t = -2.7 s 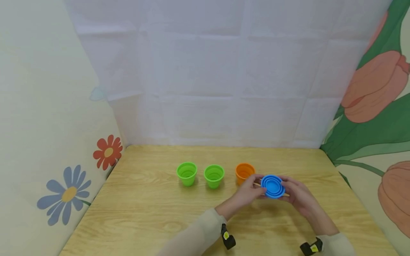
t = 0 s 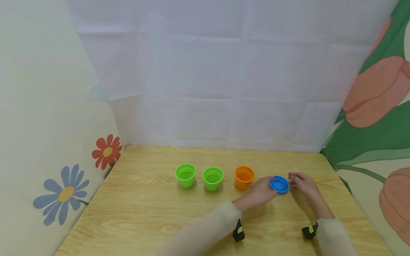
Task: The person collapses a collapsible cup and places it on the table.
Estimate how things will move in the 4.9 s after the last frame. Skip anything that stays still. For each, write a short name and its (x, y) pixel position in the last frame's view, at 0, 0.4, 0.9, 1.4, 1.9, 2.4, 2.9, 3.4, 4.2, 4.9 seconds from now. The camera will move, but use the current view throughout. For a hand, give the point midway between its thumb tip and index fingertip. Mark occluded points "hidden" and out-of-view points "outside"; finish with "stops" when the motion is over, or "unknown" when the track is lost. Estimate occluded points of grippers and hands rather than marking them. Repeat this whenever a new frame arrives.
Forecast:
orange collapsible cup: (244, 178) (244, 178) (244, 178) (245, 178) (245, 179) (244, 195) (234, 203) (233, 210) (229, 207) (227, 204)
left hand: (261, 183) (252, 180) (232, 182) (228, 182) (225, 182) (226, 188) (217, 193) (215, 199) (210, 199) (209, 198)
right hand: (275, 173) (267, 169) (250, 172) (239, 176) (237, 181) (238, 183) (226, 193) (223, 199) (219, 198) (219, 196)

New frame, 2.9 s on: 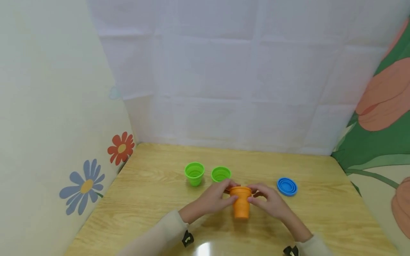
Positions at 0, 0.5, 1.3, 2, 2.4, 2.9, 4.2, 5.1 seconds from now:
orange collapsible cup: (241, 201) (239, 208) (236, 205) (234, 202) (236, 201) (234, 201) (235, 209) (233, 203)
left hand: (225, 191) (222, 197) (217, 197) (217, 196) (217, 194) (216, 194) (217, 198) (218, 193)
right hand: (234, 191) (231, 198) (226, 197) (226, 194) (227, 193) (226, 193) (225, 197) (226, 194)

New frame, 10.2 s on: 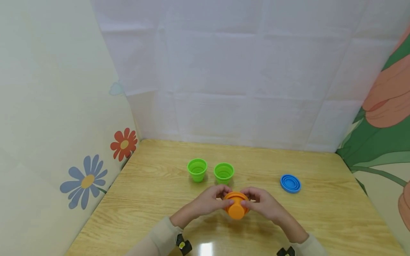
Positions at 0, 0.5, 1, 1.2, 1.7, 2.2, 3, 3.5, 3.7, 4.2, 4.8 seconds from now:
orange collapsible cup: (236, 205) (236, 204) (235, 203) (236, 202) (235, 200) stops
left hand: (221, 197) (220, 197) (219, 196) (220, 195) (219, 194) (219, 191) stops
right hand: (225, 197) (224, 197) (224, 196) (225, 194) (226, 191) stops

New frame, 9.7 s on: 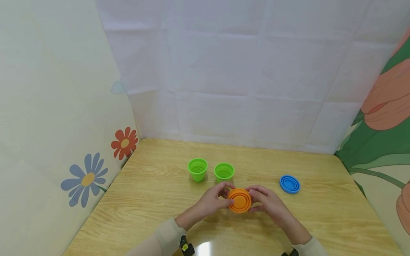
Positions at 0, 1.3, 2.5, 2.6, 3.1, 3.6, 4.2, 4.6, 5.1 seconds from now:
orange collapsible cup: (240, 201) (243, 201) (248, 200) (249, 199) (256, 192) (263, 183) stops
left hand: (222, 194) (225, 204) (232, 205) (232, 204) (239, 196) (242, 175) stops
right hand: (233, 188) (234, 189) (239, 189) (240, 188) (248, 183) (255, 176) (255, 173) (258, 171) (261, 170)

